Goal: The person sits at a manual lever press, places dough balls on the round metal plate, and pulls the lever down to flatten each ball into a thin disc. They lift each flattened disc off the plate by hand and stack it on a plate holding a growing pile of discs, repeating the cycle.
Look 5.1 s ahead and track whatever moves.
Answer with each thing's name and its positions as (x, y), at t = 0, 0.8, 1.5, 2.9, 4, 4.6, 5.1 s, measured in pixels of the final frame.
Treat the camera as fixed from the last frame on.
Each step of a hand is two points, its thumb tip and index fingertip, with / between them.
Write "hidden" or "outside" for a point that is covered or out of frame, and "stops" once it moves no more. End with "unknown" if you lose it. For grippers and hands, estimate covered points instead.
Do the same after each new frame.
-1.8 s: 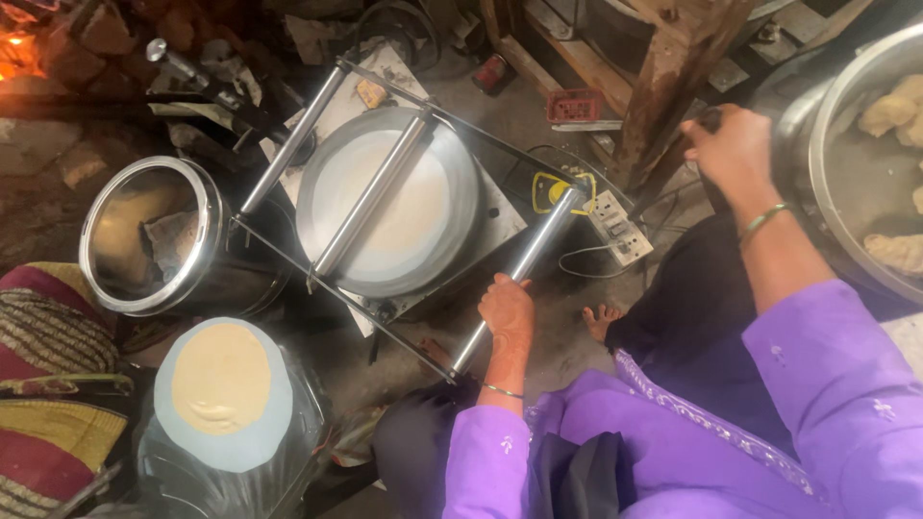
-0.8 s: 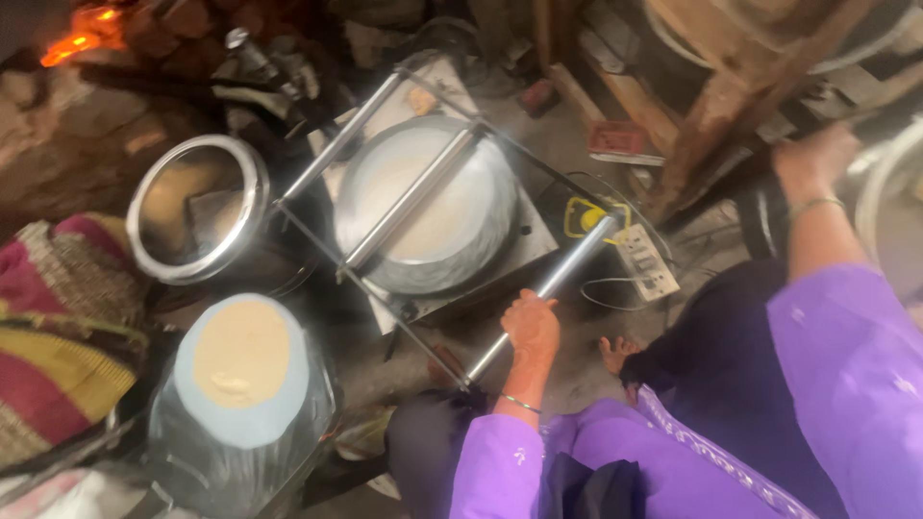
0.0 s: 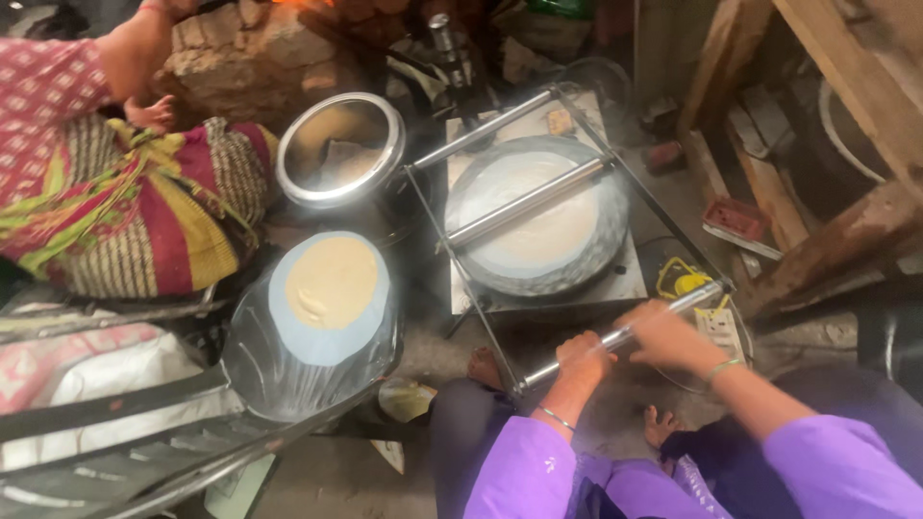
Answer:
steel roller lever frame: (545, 228) (541, 207) stops
left hand: (621, 357)/(593, 345) (465, 308)/(447, 298) (471, 293)/(465, 287) (476, 287)/(468, 287) (514, 253)/(500, 235) stops
right hand: (633, 350)/(621, 325) (617, 334)/(613, 327) (618, 327)/(611, 318) (621, 333)/(616, 326) (582, 202)/(589, 211) (583, 197)/(593, 201) (583, 210)/(591, 201)

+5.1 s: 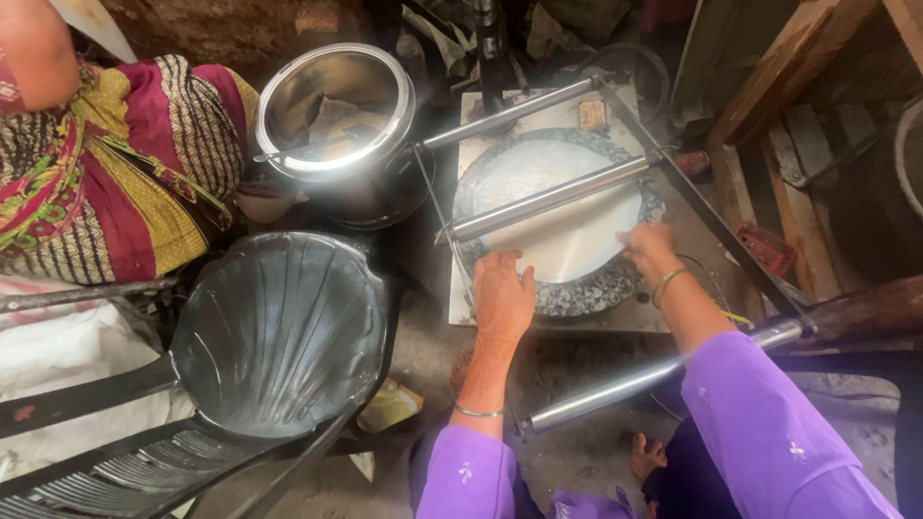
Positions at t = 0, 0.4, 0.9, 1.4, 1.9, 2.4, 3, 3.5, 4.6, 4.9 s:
round translucent plastic sheet: (555, 212) (575, 239) (574, 252) (584, 263) (594, 268) (615, 255) (603, 228) (577, 239) (617, 234) (634, 273)
round translucent plastic sheet: hidden (577, 241) (583, 255) (592, 266) (608, 271) (650, 254) (818, 206) (703, 129) (273, 307) (273, 307)
flattened dough disc: (554, 222) (572, 245) (574, 255) (581, 267) (597, 269) (641, 263) (789, 230) (705, 159) (265, 316) (265, 316)
left hand: (530, 271)/(519, 254) (576, 279)/(562, 261) (588, 274)/(582, 281) (605, 277)/(602, 278) (624, 288)/(622, 291) (597, 262)/(598, 263) (509, 241)/(506, 237) (493, 258)/(498, 248) (511, 255)/(517, 257) (532, 273)/(529, 274)
right hand: (611, 227)/(621, 218) (635, 265)/(640, 252) (632, 284)/(622, 270) (629, 270)/(629, 272) (657, 263)/(654, 264) (682, 246)/(670, 238) (893, 165)/(856, 161) (584, 105)/(584, 88) (703, 239)/(723, 248) (720, 266)/(720, 261)

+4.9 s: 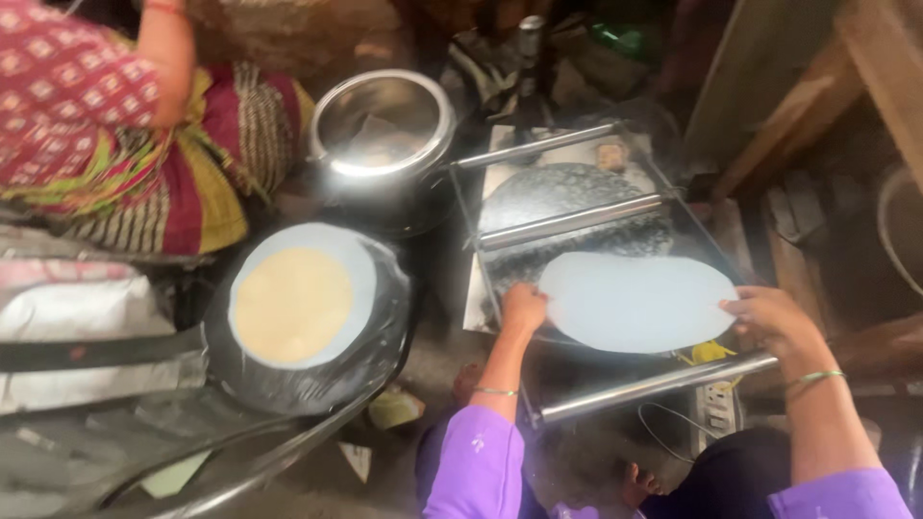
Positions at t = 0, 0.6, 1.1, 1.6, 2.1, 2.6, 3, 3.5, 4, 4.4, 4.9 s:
round translucent plastic sheet: (637, 301) (570, 253) stops
left hand: (546, 288)/(543, 289) (550, 281)/(511, 264) (565, 288)/(522, 270) (562, 289)/(541, 271) (549, 319)/(535, 299) (559, 340)/(558, 321) (543, 318)/(540, 305) (540, 296)/(537, 282) (542, 295)/(541, 284) (532, 299)/(535, 289) (552, 297)/(547, 292)
right hand: (717, 300)/(717, 297) (632, 266)/(629, 250) (619, 270)/(632, 255) (668, 258)/(681, 242) outside outside outside (549, 249)/(568, 237) (544, 245)/(572, 217) (576, 277)/(588, 263) outside

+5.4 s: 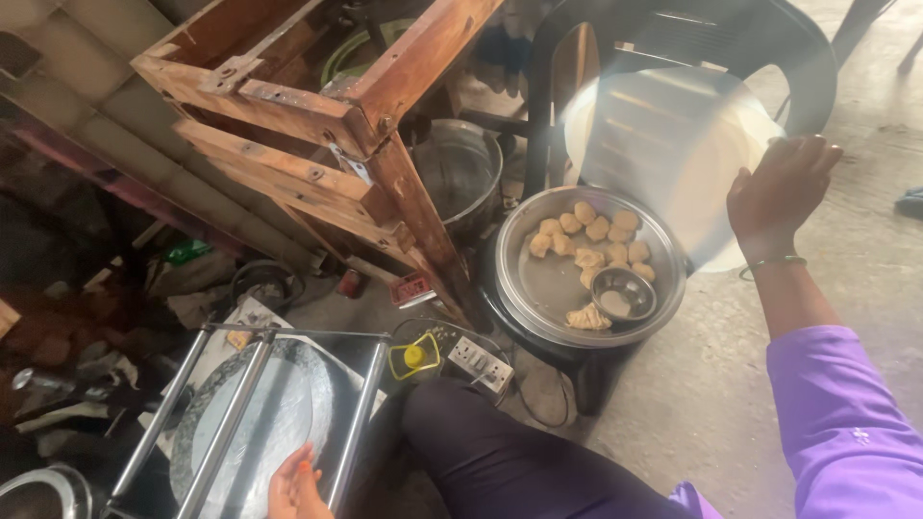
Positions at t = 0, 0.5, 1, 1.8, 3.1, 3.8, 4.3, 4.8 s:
round translucent plastic sheet: (692, 170) (693, 169) (630, 202) (521, 334) outside outside outside outside
small dough ball: hidden hidden hidden hidden (398, 316) (243, 420) (255, 414) (254, 423)
left hand: (302, 455)/(300, 444) (352, 435)/(349, 419) (457, 394)/(454, 374) (483, 368)/(477, 352) outside outside outside outside
right hand: (746, 176)/(782, 153) (725, 185)/(728, 179) (664, 167)/(663, 160) (556, 339)/(542, 301) (410, 323)/(399, 325) (240, 469)/(255, 422) (252, 457)/(269, 424) (255, 470)/(272, 434)

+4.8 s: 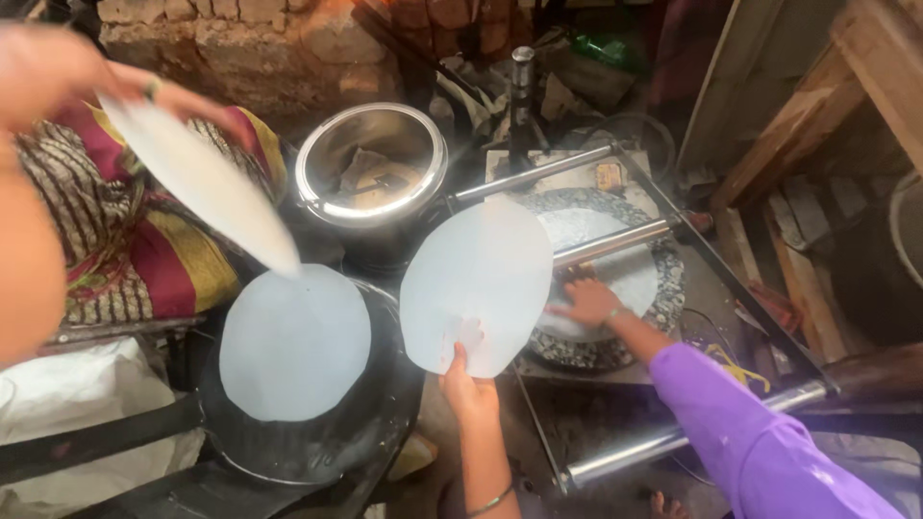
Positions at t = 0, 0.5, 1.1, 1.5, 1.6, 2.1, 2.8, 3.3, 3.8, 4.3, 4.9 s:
round translucent plastic sheet: (476, 288) (477, 288) (483, 291) (482, 289) (484, 289) (484, 288) (575, 302) (606, 327) (652, 293) (646, 310) (582, 270)
left hand: (459, 344)/(453, 328) (459, 343)/(451, 329) (462, 341)/(455, 326) (462, 341)/(454, 326) (462, 341)/(455, 327) (462, 339)/(457, 323) (519, 339)/(513, 317) (543, 350)/(544, 331) (515, 324)/(543, 323) (543, 336)/(542, 329) (555, 341)/(547, 329)
right hand: (545, 306)/(568, 291) (560, 287)/(570, 278) (550, 309)/(570, 275) (553, 293)/(573, 270) (551, 290)/(573, 276) (547, 301)/(572, 286) (674, 326)/(710, 260) (726, 363)/(672, 325) (748, 304)/(740, 296) (710, 330)/(702, 333) (625, 291)/(623, 284)

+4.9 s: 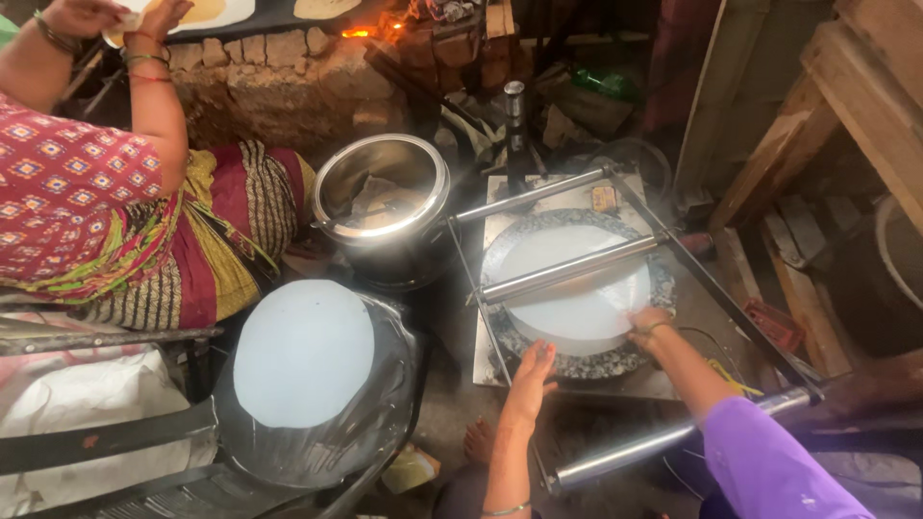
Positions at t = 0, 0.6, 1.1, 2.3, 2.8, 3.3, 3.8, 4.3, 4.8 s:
steel roller lever frame: (584, 290) (584, 290) (584, 290) (589, 303) (591, 308) (592, 298) (588, 295) (587, 307) (591, 306)
left hand: (547, 349)/(542, 340) (549, 347)/(545, 338) (540, 349)/(534, 341) (669, 468)/(641, 445) (646, 460)/(639, 449) (649, 454)/(641, 444) (647, 456)/(641, 447) (636, 466)/(631, 453) (626, 467)/(622, 455)
right hand: (619, 304)/(617, 298) (574, 315)/(583, 284) (532, 310)/(555, 280) (830, 369)/(822, 361) outside (609, 458)/(610, 450) (548, 431)/(559, 425) outside outside

